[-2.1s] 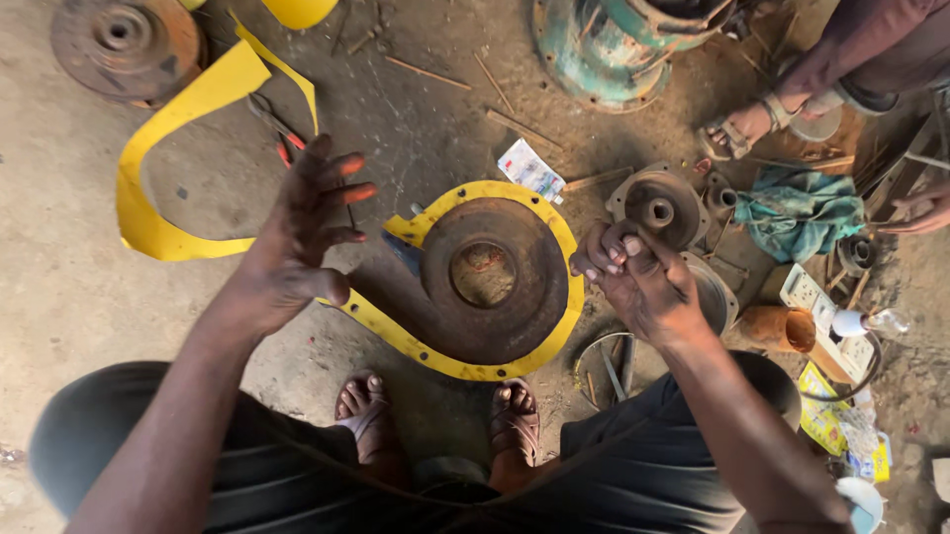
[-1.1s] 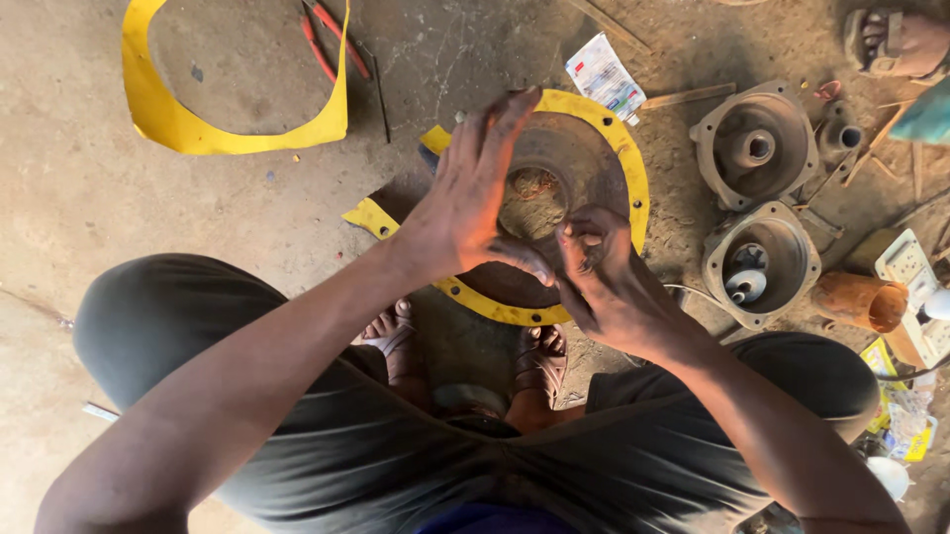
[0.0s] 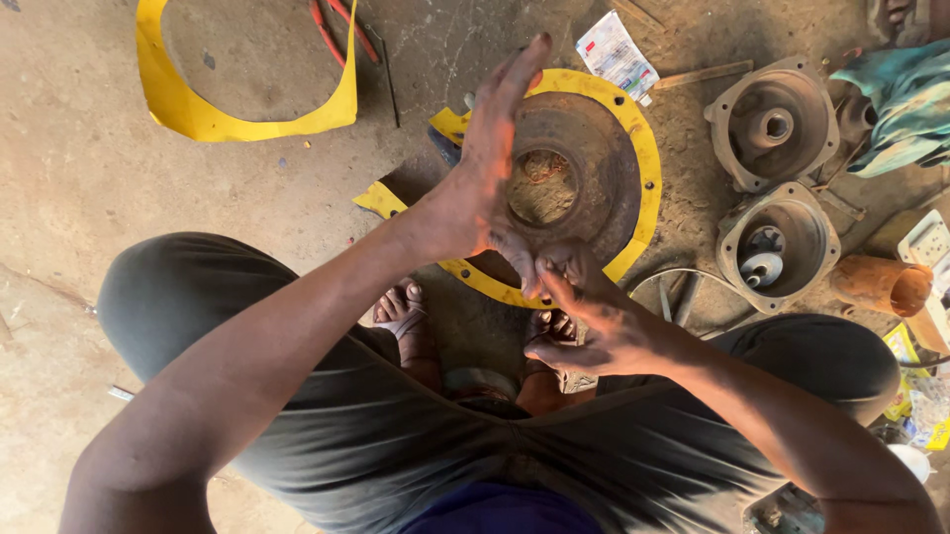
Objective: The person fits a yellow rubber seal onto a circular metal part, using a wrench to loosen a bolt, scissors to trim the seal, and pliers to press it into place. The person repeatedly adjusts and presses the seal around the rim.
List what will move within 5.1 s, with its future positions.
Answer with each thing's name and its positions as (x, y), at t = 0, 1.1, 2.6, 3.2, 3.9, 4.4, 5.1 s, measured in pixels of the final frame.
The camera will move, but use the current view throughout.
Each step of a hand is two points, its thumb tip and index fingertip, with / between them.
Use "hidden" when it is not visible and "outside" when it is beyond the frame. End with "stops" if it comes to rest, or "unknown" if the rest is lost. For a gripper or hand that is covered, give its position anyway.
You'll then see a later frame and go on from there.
left hand: (541, 266)/(519, 83) (556, 251)/(530, 43) (378, 198)/(383, 184) (371, 226)/(371, 177) (382, 205)/(380, 191) (387, 187)/(390, 177) (438, 154)/(397, 165)
right hand: (532, 361)/(539, 269) (555, 308)/(546, 277) (632, 213)/(666, 183) (625, 198)/(664, 160) (626, 143)/(645, 117) (613, 137)/(631, 114) (627, 133)/(628, 114)

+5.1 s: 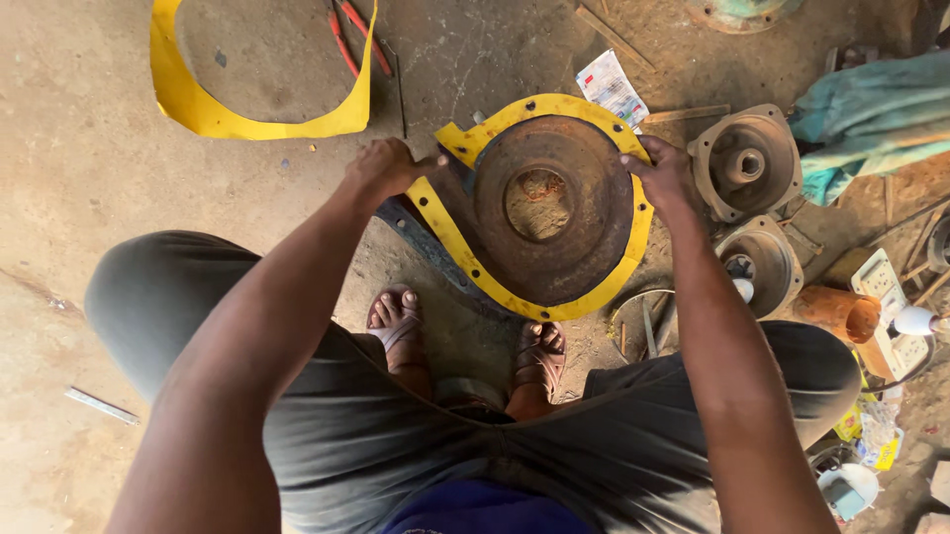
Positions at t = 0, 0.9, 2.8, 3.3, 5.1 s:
yellow spiral gasket with bolt holes: (628, 264) (628, 242) outside (569, 2) hidden
left hand: (446, 165)/(402, 173) (419, 152)/(401, 125) outside outside outside
right hand: (621, 160)/(623, 142) (624, 132)/(633, 103) outside outside unknown

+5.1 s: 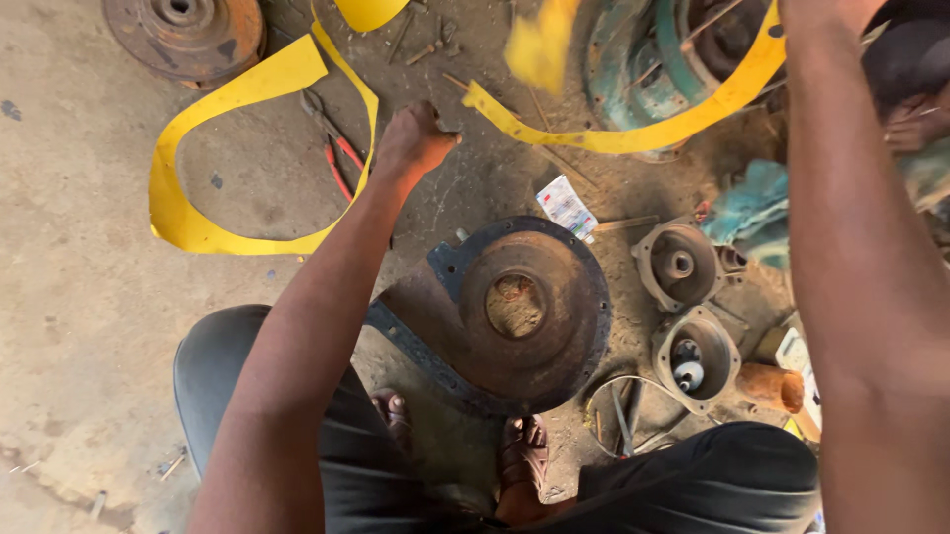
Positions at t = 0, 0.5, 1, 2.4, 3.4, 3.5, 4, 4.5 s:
yellow spiral gasket with bolt holes: hidden hidden hidden (433, 235) (416, 205) (415, 210) (429, 220) (539, 256)
left hand: (458, 138)/(435, 118) (470, 139)/(446, 120) (431, 134)/(417, 119) (424, 252)/(420, 205) (389, 204)/(383, 185) (383, 203)/(380, 172) (417, 236)/(418, 206) (459, 241)/(476, 187)

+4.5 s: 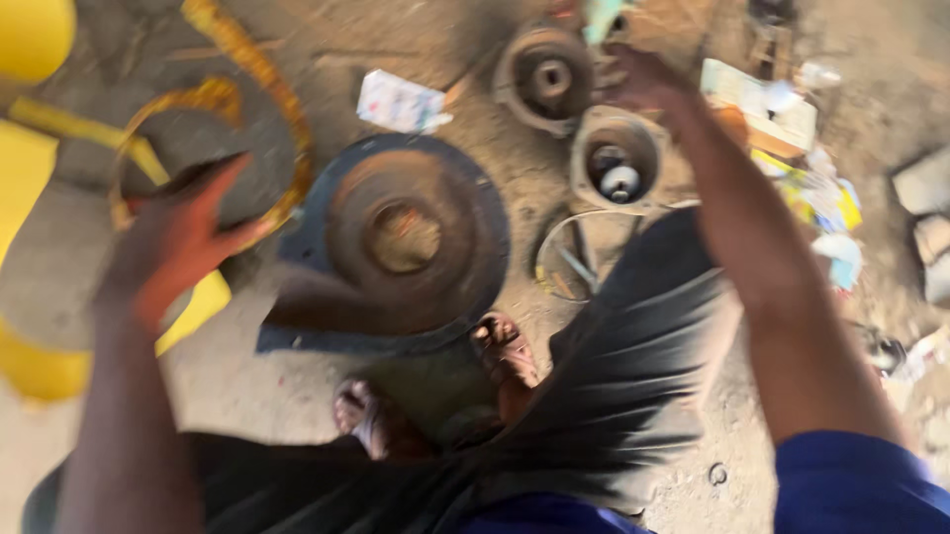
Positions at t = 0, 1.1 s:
left hand: (254, 230)/(228, 165) (299, 228)/(249, 184)
right hand: (589, 104)/(598, 46) outside

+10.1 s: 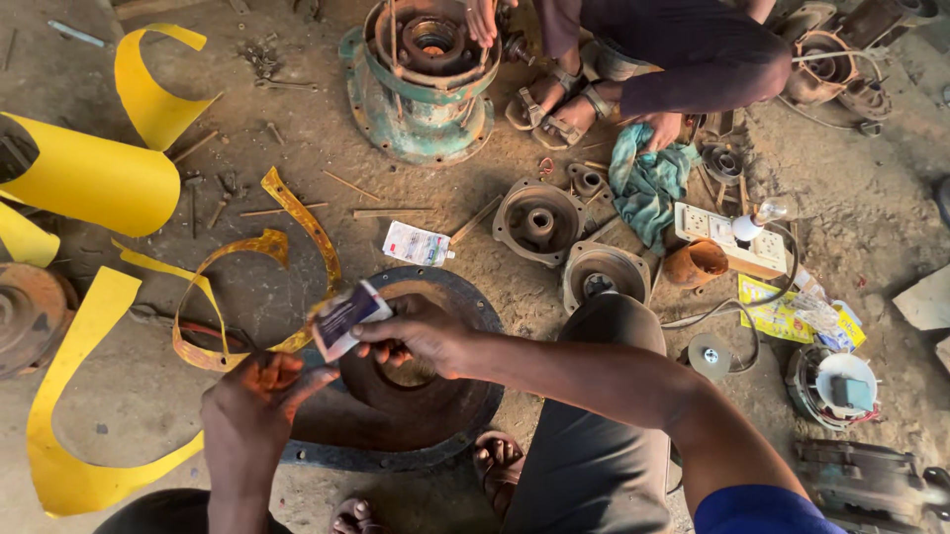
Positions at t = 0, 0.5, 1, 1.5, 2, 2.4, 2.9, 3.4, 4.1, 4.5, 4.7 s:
yellow, purple and white sealant pouch: (349, 320) (319, 329) (346, 352) (366, 375) (363, 380) (361, 355) (359, 358) (359, 349) (347, 360) (356, 362) (366, 357)
left hand: (317, 369)/(303, 364) (289, 348)/(290, 344) (325, 344)/(300, 348) (338, 359)/(337, 347) (340, 359)/(326, 353) (330, 358)/(329, 348) (331, 349)/(325, 343) (341, 346)/(341, 337) (330, 353)/(321, 342) (331, 356)/(333, 348) (338, 351)/(335, 339)
right hand: (357, 335)/(359, 341) (352, 372)/(349, 323) (360, 328)/(350, 325) (365, 340)/(369, 329) (365, 345)/(356, 329) (355, 344)/(342, 330) (363, 341)/(362, 319) (368, 339)/(369, 326) (362, 358)/(352, 329) (354, 360)/(344, 337) (358, 344)/(354, 327)

